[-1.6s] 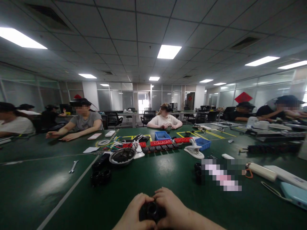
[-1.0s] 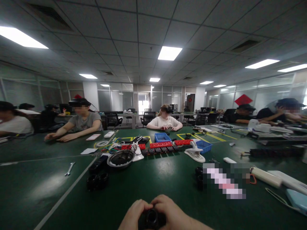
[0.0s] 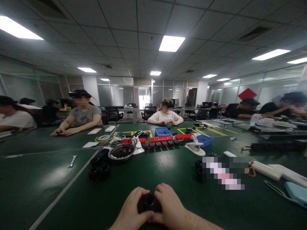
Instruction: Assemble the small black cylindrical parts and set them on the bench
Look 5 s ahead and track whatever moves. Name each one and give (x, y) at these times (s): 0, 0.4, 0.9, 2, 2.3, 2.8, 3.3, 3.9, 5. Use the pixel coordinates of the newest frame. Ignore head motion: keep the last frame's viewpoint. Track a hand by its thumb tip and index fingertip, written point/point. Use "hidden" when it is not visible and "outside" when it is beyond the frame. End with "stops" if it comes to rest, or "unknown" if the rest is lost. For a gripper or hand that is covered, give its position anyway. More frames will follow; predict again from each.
black cylindrical plastic part: (150, 203) (150, 204) (150, 205) (150, 207) (148, 206) (148, 205) (149, 208) (152, 210) (150, 207)
left hand: (149, 214)/(150, 198) (151, 216)/(154, 197) (151, 216)/(155, 193) (152, 220)/(149, 201) (150, 218)/(149, 199) (150, 219)/(148, 200) (151, 222)/(150, 203) (153, 226)/(154, 205) (151, 214)/(151, 201)
right hand: (148, 222)/(154, 203) (155, 224)/(151, 203) (156, 226)/(147, 202) (148, 227)/(149, 203) outside/(145, 195) (144, 223)/(151, 203) (147, 229)/(150, 204) outside/(150, 207) outside/(148, 196)

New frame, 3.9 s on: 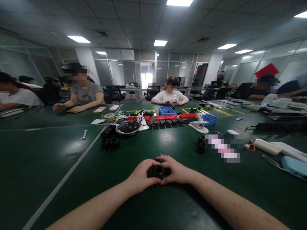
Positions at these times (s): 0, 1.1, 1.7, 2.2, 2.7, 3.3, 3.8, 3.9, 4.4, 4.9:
black cylindrical plastic part: (159, 172) (156, 169) (156, 168) (157, 169) (155, 166) (157, 168) (156, 168) (158, 169) stops
left hand: (160, 181)/(161, 168) (158, 174)/(158, 166) (158, 173)/(156, 164) (158, 175)/(159, 165) (157, 172)/(156, 163) (158, 176)/(158, 166) (158, 175)/(158, 163) (158, 176)/(159, 165) stops
right hand: (162, 186)/(156, 169) (156, 184)/(155, 162) (154, 180)/(157, 164) (159, 182)/(155, 167) (156, 175)/(159, 164) (155, 181)/(160, 170) (163, 182)/(155, 164) (163, 182)/(156, 168) (158, 184)/(157, 164) (161, 185)/(156, 165)

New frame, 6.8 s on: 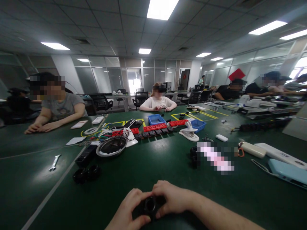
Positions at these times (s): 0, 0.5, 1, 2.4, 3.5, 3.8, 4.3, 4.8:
left hand: (148, 218)/(154, 196) (148, 215)/(151, 192) (149, 215)/(148, 198) (147, 216)/(148, 190) (149, 216)/(149, 199) (148, 221)/(152, 202) stops
right hand: (157, 222)/(155, 205) outside/(146, 200) (145, 224)/(152, 201) (149, 229)/(148, 202) (146, 227)/(153, 202) (154, 229)/(150, 207) outside/(153, 203) outside/(153, 206)

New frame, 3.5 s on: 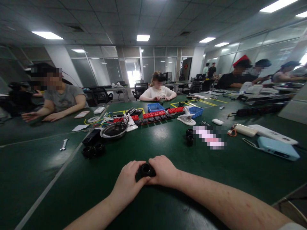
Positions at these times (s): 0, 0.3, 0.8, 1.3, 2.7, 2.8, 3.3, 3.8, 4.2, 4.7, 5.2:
right hand: (145, 184)/(151, 169) (151, 185)/(148, 172) (145, 186)/(150, 169) (149, 186)/(151, 171) (150, 185)/(151, 172) (146, 184)/(151, 171) (152, 185)/(152, 173) (148, 187)/(147, 168) (145, 185)/(150, 170) (151, 183)/(151, 172) (147, 184)/(147, 166)

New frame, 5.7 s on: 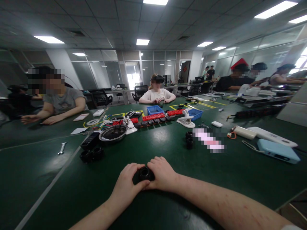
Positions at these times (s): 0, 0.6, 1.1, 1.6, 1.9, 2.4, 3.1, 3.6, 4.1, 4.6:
left hand: (147, 180)/(146, 168) (147, 181)/(144, 170) (149, 186)/(149, 173) (147, 183)/(149, 172) (146, 179)/(148, 166) (148, 186)/(152, 172) (150, 186)/(149, 173) (146, 183)/(150, 167) (148, 184)/(148, 171) (150, 187)/(149, 175)
right hand: (142, 192)/(149, 172) (144, 187)/(150, 174) (149, 192)/(151, 176) (151, 190)/(151, 178) (143, 189)/(152, 175) (150, 191)/(153, 178) (149, 190)/(152, 178) (154, 188)/(150, 178) (146, 195)/(149, 173) (146, 195)/(151, 176)

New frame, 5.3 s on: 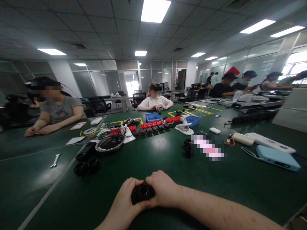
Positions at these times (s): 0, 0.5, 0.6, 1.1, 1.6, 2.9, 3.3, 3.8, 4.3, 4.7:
left hand: (147, 201)/(145, 188) (143, 200)/(146, 186) (143, 200)/(147, 186) (142, 197)/(147, 182) (142, 198)/(143, 184) (143, 198)/(142, 185) (143, 202)/(145, 186) (140, 199)/(145, 183) (141, 195)/(143, 182) (143, 197)/(143, 185)
right hand: (144, 210)/(149, 190) (150, 208)/(146, 190) (150, 210)/(149, 193) (150, 208)/(144, 188) (140, 213)/(144, 186) (141, 212)/(145, 185) (148, 208)/(147, 190) (150, 203)/(146, 191) (142, 208)/(142, 181) (145, 205)/(149, 189)

